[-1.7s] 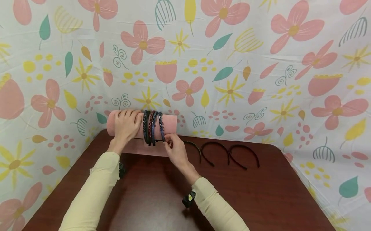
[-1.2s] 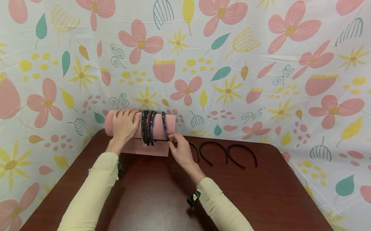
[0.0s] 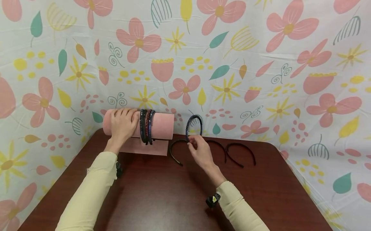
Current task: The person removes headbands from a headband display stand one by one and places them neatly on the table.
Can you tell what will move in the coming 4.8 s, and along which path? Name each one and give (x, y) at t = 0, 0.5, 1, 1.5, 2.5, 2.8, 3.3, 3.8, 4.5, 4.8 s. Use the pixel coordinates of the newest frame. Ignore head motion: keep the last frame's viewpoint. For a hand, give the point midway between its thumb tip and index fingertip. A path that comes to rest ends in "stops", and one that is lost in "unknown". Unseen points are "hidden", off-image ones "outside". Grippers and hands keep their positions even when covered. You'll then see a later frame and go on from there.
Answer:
blue beaded headband: (194, 127) (208, 131) (225, 133) (236, 135) (257, 145) (262, 148) (264, 151) (267, 154) stops
right hand: (194, 141) (210, 143) (226, 145) (237, 147) (260, 154) (264, 155) (267, 158) (265, 158) stops

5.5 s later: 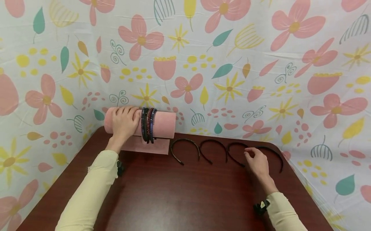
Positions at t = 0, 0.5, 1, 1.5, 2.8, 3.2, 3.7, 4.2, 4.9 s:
right hand: (251, 151) (240, 148) (232, 147) (219, 146) (188, 143) (182, 143) (174, 145) (164, 146) (158, 142)

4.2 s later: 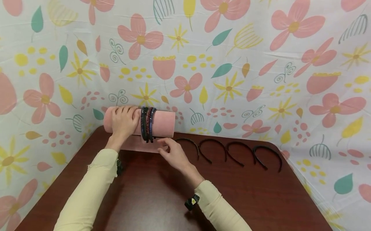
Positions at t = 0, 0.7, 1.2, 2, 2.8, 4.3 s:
purple-blue beaded headband: (152, 124) (152, 124) (154, 125) (162, 124) (171, 124) (196, 134)
right hand: (164, 146) (158, 142) (161, 140) (171, 139) (182, 139) (200, 152)

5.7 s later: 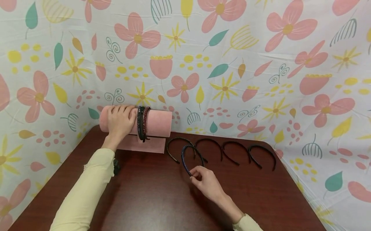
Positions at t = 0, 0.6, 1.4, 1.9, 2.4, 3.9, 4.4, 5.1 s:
purple-blue beaded headband: (192, 159) (191, 173) (187, 173) stops
right hand: (196, 177) (193, 190) (186, 188) (186, 180) (180, 175) (163, 154) (162, 150) (159, 143)

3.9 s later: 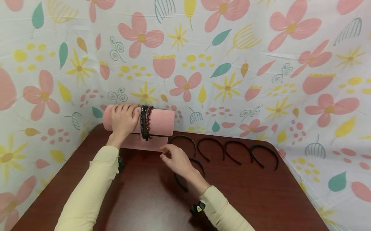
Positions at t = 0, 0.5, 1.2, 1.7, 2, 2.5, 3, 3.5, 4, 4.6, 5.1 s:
red beaded headband: (148, 122) (148, 122) (148, 122) (148, 122) (149, 122) (152, 121) (157, 121) (165, 122) (182, 124) (194, 130) (205, 137)
right hand: (166, 153) (165, 148) (161, 142) (156, 137) (154, 137) (160, 137) (165, 137) (171, 137) (180, 139) (192, 144) (203, 150)

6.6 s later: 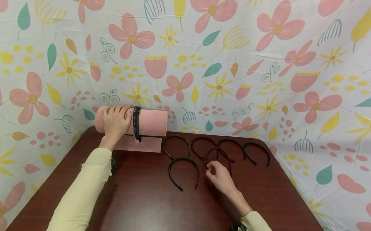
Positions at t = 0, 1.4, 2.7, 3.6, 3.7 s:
red beaded headband: (217, 160) (215, 170) stops
right hand: (213, 170) (208, 175) (191, 161) (175, 148) (173, 147)

